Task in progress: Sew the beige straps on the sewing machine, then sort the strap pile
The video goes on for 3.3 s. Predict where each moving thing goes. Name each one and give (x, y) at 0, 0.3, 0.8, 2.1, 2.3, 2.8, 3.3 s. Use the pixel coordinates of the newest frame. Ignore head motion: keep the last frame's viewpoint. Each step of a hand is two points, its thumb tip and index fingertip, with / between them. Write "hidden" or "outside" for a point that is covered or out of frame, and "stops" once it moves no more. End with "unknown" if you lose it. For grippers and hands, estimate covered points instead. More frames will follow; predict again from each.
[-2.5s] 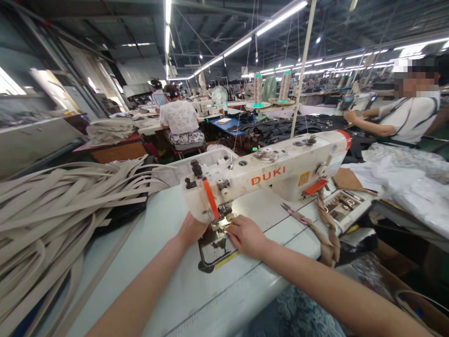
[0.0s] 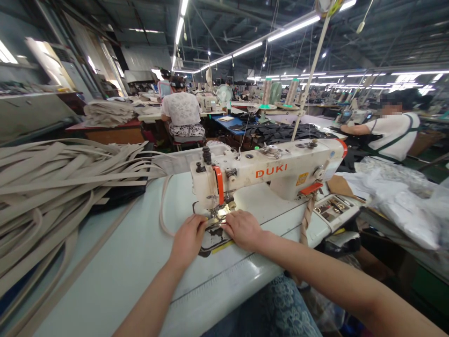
thread snips on a fabric tether: (223, 223) (221, 224) (220, 226) (273, 196) stops

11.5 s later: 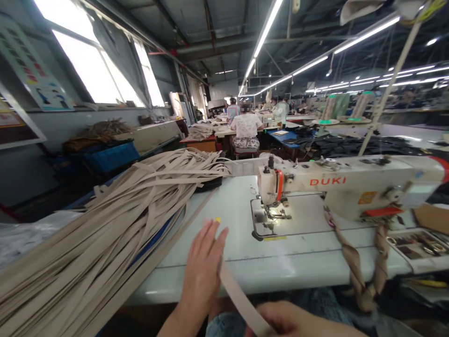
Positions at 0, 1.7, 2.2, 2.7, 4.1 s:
beige strap: (240, 298) (276, 276) (268, 272) (269, 260) (277, 259)
right hand: (251, 331)/(241, 333) (289, 258)/(277, 247) (284, 263)/(272, 257) unknown

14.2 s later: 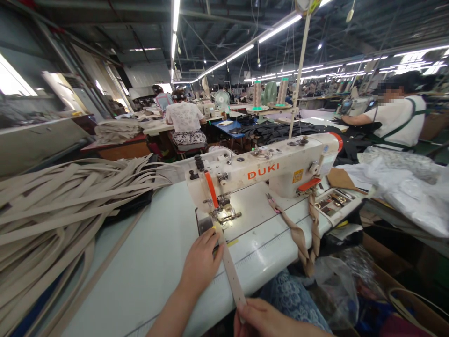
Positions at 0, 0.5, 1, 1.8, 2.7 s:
beige strap: (231, 271) (228, 259) (224, 247) (219, 229) (220, 226)
left hand: (222, 242)/(220, 235) (222, 243)/(221, 235) (221, 243)/(221, 235) (218, 238)/(222, 232) (216, 229)/(219, 225)
right hand: (241, 298)/(237, 336) (229, 312)/(235, 334) (233, 259)/(232, 260) (225, 234)/(223, 232) (224, 228)/(224, 229)

